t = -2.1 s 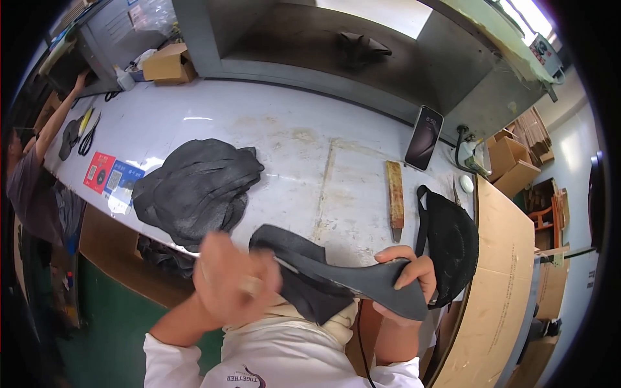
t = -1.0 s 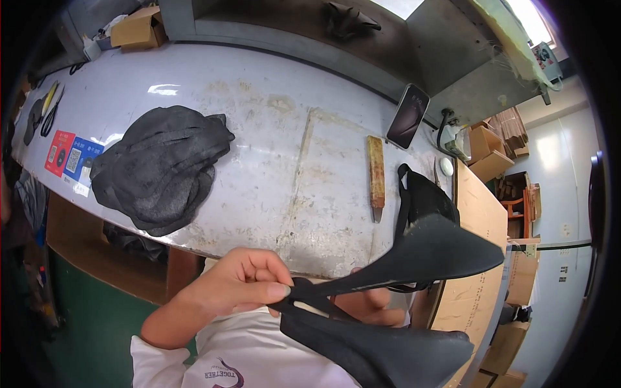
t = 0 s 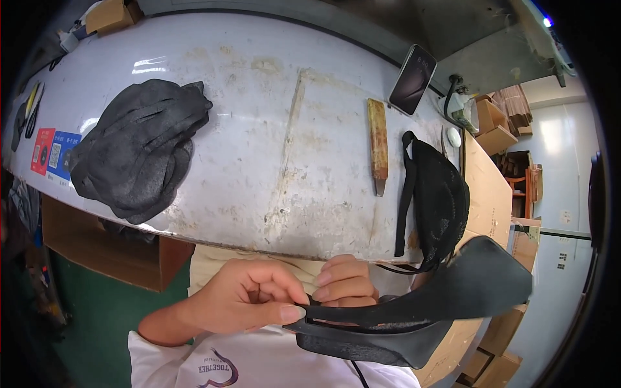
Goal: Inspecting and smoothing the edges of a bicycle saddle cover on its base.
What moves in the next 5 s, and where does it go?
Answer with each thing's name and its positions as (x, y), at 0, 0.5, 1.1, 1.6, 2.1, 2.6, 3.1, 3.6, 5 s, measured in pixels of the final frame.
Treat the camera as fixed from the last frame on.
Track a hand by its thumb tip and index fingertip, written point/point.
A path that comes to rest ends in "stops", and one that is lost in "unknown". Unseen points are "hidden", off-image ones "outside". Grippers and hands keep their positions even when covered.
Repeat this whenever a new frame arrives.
black bicycle saddle with cover: (403, 315) (396, 319) (386, 311) (385, 304) (389, 287) (388, 281) (333, 271) (344, 273) (353, 274)
left hand: (294, 312)/(302, 301) (300, 314)/(305, 305) (296, 311)/(311, 299) (283, 306)/(311, 277) (287, 312)/(315, 281) (284, 311)/(309, 279) (308, 248)/(287, 179) (315, 252)/(304, 196) (322, 272)/(318, 216)
right hand: (310, 314)/(327, 302) (305, 316)/(330, 312) (311, 311)/(322, 305) (367, 286)/(366, 279) (348, 291)/(353, 271) (350, 297)/(367, 266) (296, 318)/(288, 297) (333, 320)/(342, 297) (336, 294)/(336, 278)

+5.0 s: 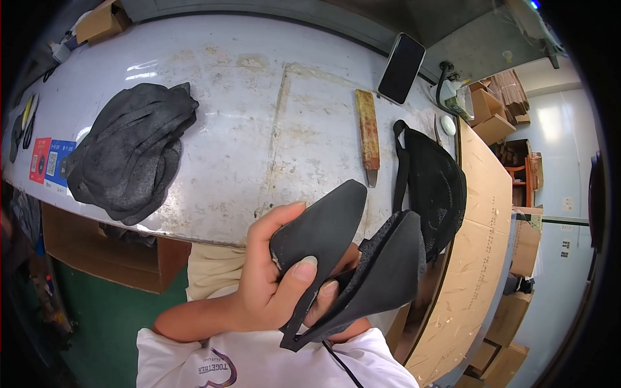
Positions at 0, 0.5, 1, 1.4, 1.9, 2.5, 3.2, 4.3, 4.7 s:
black bicycle saddle with cover: (342, 267) (315, 289) (308, 311) (304, 315) (307, 320) (308, 322) (305, 324) (316, 313) (302, 263)
left hand: (309, 265)/(301, 208) (303, 287)/(319, 235) (288, 301)/(315, 256) (290, 307)/(316, 260) (291, 309)/(316, 266) (294, 313)/(322, 267) (301, 311)/(337, 264) (304, 314)/(324, 287) (274, 282)/(250, 204)
right hand: (326, 288)/(327, 271) (322, 298)/(332, 278) (328, 314)/(339, 301) (328, 319)/(332, 304) (337, 341)/(340, 324) (330, 323)/(340, 313) (309, 307)/(320, 303) (324, 337)/(364, 261) (344, 272)/(350, 230)

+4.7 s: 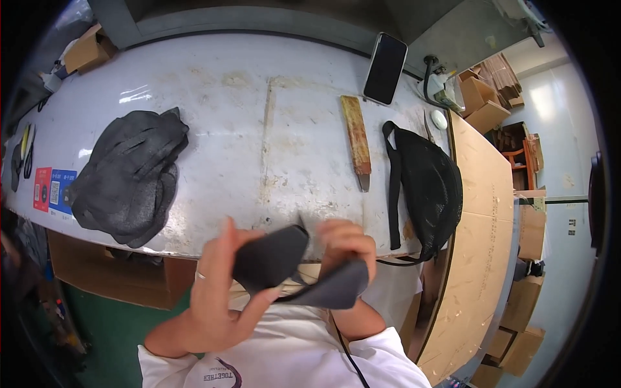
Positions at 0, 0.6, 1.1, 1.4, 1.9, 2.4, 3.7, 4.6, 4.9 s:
black bicycle saddle with cover: (296, 272) (301, 276) (292, 253) (301, 272) (293, 238) (317, 306) (309, 321) (304, 332) (305, 332)
left hand: (272, 292)/(239, 222) (293, 308)/(238, 233) (246, 304)/(232, 279) (270, 323)/(264, 309) (158, 337)/(193, 301) (252, 346)/(261, 301) (291, 334)/(323, 288) (276, 340)/(318, 298) (281, 339)/(323, 298)
right hand: (339, 277)/(342, 236) (303, 308)/(304, 298) (350, 272)/(321, 261) (345, 278)/(336, 265) (342, 262)/(353, 254) (333, 316)/(295, 303) (345, 293)/(326, 305) (323, 302)/(318, 296) (314, 298)/(329, 292)

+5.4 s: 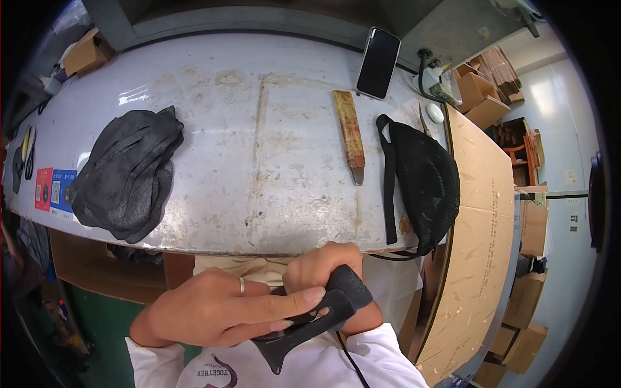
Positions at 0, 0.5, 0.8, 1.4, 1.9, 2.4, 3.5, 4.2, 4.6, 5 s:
black bicycle saddle with cover: (306, 322) (316, 294) (316, 294) (318, 293) (326, 276) (324, 279) (316, 264) (309, 233) (265, 202) (249, 192)
left hand: (278, 328)/(313, 299) (276, 317)/(297, 266) (277, 310)/(298, 268) (281, 314)/(302, 282) (278, 304)/(293, 255) (281, 311)/(300, 265) (273, 291)/(273, 232) (275, 289)/(254, 224) (243, 254)/(186, 196) (235, 253)/(176, 202)
right hand: (312, 306)/(318, 293) (334, 301)/(324, 283) (304, 318)/(296, 288) (318, 289)/(293, 289) (301, 319)/(268, 287) (331, 269)/(280, 285) (329, 327)/(268, 265) (294, 248)/(275, 242) (292, 276)/(295, 311) (291, 274)/(286, 310)

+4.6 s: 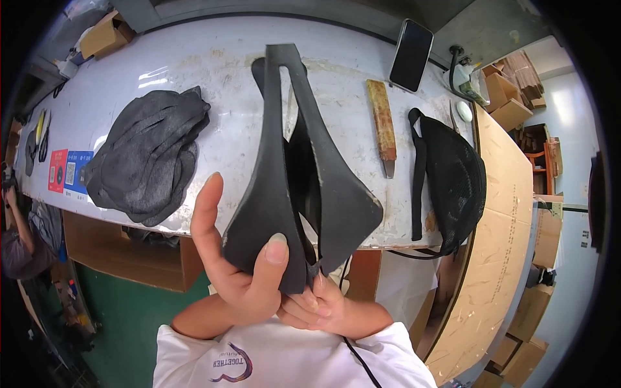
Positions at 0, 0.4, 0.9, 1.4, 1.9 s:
black bicycle saddle with cover: (299, 189) (284, 179) (281, 171) (273, 171) (316, 191)
left hand: (274, 243)/(214, 179) (266, 242)/(203, 185) (267, 220)/(228, 165) (259, 223)/(224, 171) (283, 264)/(254, 207)
right hand: (320, 268)/(320, 305) (321, 266)/(311, 304) (340, 341)/(330, 242) (306, 348)/(317, 244) (344, 242)/(360, 213)

